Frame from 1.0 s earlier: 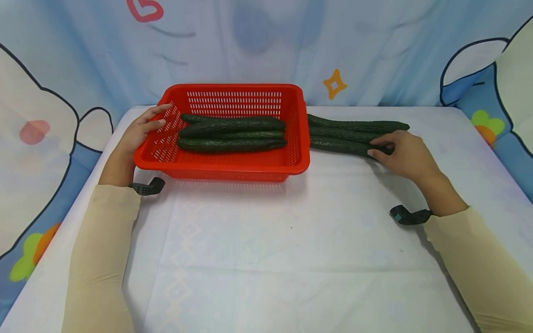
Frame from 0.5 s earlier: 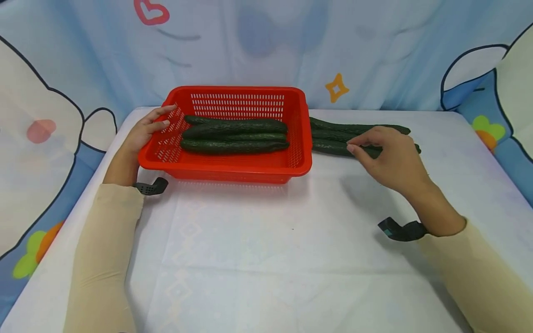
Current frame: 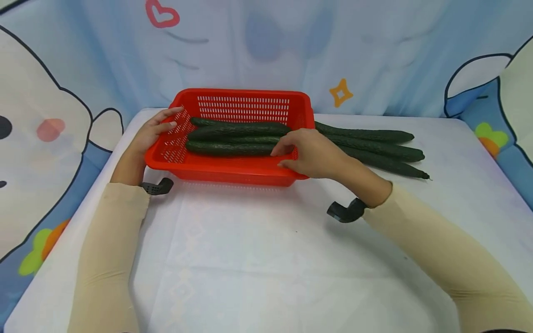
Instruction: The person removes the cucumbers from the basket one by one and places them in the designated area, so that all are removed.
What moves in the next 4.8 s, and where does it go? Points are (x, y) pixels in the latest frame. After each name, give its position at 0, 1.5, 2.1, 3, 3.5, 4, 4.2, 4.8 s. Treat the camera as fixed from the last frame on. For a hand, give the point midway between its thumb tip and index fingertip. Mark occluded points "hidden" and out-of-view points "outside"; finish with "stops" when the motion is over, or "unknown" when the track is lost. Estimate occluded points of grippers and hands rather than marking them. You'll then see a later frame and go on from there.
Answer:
dark green cucumber: (238, 149) (237, 160) (243, 163) (243, 163) (239, 160) (237, 156) (233, 152) (232, 140)
right hand: (292, 161) (262, 163) (264, 163) (266, 162) (260, 157) (258, 155) (259, 151) (261, 142)

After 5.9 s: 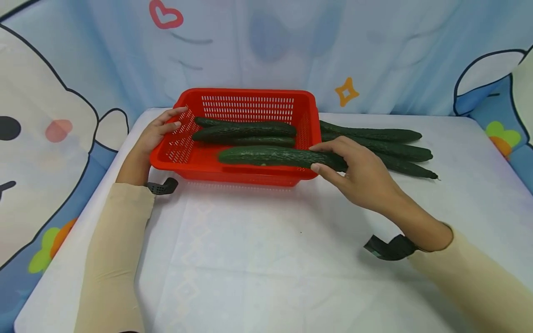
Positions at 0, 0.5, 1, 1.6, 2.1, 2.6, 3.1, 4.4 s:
dark green cucumber: (291, 157) (348, 168) (386, 159) (373, 167) (366, 166) (365, 166) (364, 166) (357, 174)
right hand: (326, 160) (380, 173) (428, 169) (408, 174) (398, 171) (398, 172) (398, 172) (341, 144)

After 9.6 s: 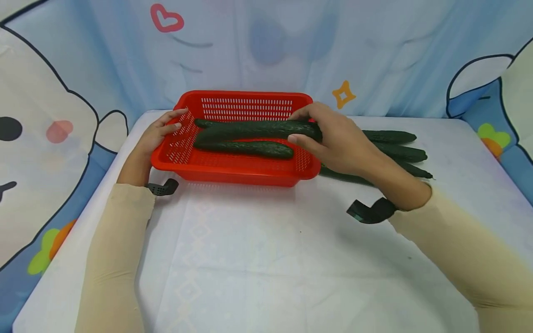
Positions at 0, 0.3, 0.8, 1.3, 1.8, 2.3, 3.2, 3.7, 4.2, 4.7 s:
dark green cucumber: (261, 130) (294, 152) (344, 197) (370, 195) (373, 188) (364, 184) (359, 174) (359, 174) (359, 174) (351, 174)
right hand: (305, 133) (341, 156) (383, 199) (406, 197) (411, 194) (400, 188) (399, 180) (398, 183) (399, 183) (392, 179)

